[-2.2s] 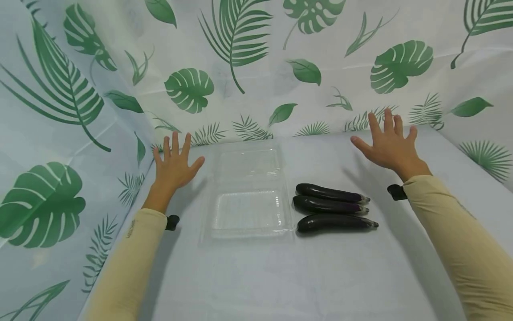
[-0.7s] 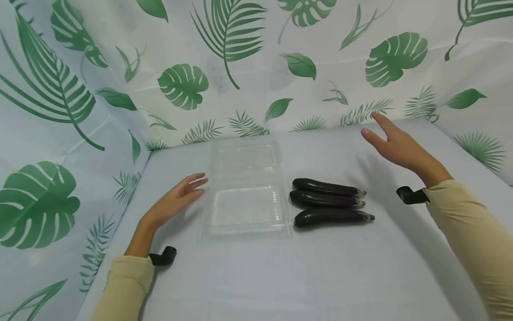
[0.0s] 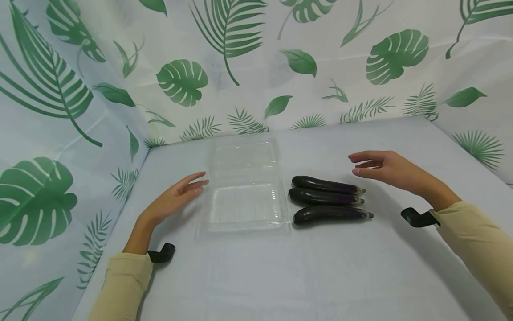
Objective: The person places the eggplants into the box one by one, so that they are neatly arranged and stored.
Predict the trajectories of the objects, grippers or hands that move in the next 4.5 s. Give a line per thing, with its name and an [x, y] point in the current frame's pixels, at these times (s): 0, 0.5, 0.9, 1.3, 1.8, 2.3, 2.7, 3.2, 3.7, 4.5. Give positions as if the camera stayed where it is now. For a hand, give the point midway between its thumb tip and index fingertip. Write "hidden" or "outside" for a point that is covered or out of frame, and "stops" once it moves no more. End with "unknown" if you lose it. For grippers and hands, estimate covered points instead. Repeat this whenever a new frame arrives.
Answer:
long dark purple eggplant: [326, 185] [326, 185] [326, 185] [327, 183] [330, 179] [333, 175] [326, 163] [296, 163] [267, 167] [244, 184]
right hand: [358, 166] [354, 184] [355, 188] [357, 185] [359, 180] [362, 172] [359, 163] [330, 161] [299, 162] [269, 179]

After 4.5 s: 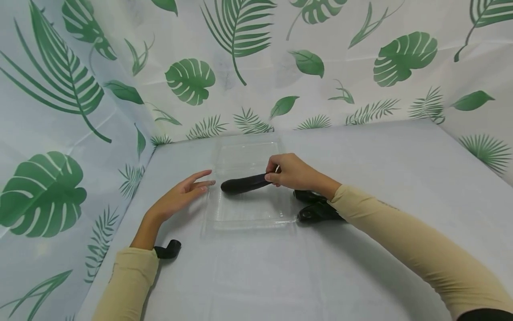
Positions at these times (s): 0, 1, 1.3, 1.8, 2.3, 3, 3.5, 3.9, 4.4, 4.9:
long dark purple eggplant: [251, 183] [248, 193] [251, 187] stops
long dark purple eggplant: [313, 197] [313, 197] [313, 197] [313, 197] [313, 197] [313, 197] [313, 197] [313, 197] [342, 201] [343, 200]
right hand: [276, 178] [274, 180] [274, 170] [291, 155] [309, 157] [335, 166] [350, 177] [356, 187] [358, 198] [359, 200]

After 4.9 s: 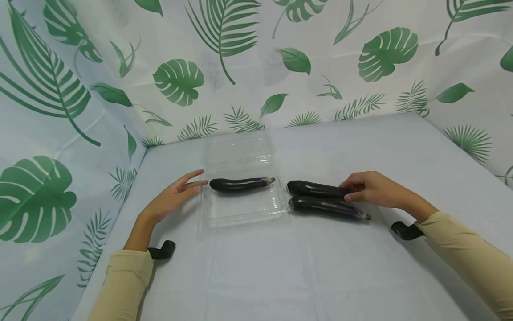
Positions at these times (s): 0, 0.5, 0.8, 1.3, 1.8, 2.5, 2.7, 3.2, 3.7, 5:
long dark purple eggplant: [323, 191] [324, 182] [323, 177] [308, 172] [284, 175] [248, 190] [243, 193] stops
right hand: [348, 194] [353, 187] [352, 181] [337, 175] [315, 177] [279, 188] [273, 191] [268, 193] [265, 182] unknown

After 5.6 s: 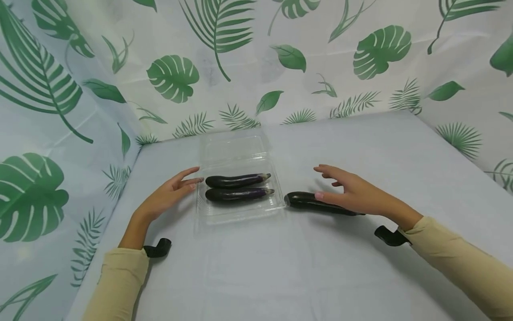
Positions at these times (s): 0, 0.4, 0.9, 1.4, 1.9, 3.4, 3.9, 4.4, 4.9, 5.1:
long dark purple eggplant: [324, 204] [324, 204] [324, 202] [327, 196] [330, 184] [246, 193] [242, 202] stops
right hand: [323, 181] [339, 193] [347, 206] [355, 196] [362, 175] [276, 180] [267, 189] [272, 181] [279, 157] [283, 152]

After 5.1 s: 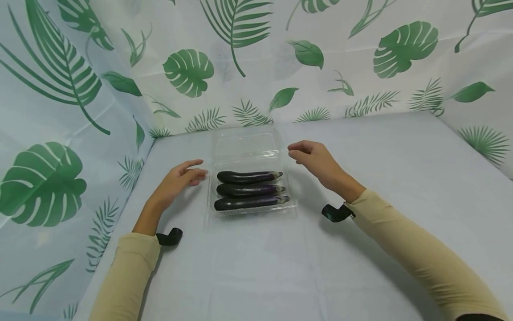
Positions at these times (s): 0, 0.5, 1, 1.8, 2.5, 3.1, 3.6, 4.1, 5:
clear plastic clamshell box: [249, 174] [249, 174] [249, 173] [248, 168] [248, 162] [248, 167] [249, 174] [250, 179] [251, 182]
left hand: [210, 165] [204, 150] [204, 143] [199, 123] [194, 104] [197, 126] [203, 158] [208, 181] [219, 208]
right hand: [296, 151] [299, 143] [298, 140] [297, 127] [302, 104] [306, 117] [308, 143] [311, 170] [303, 204]

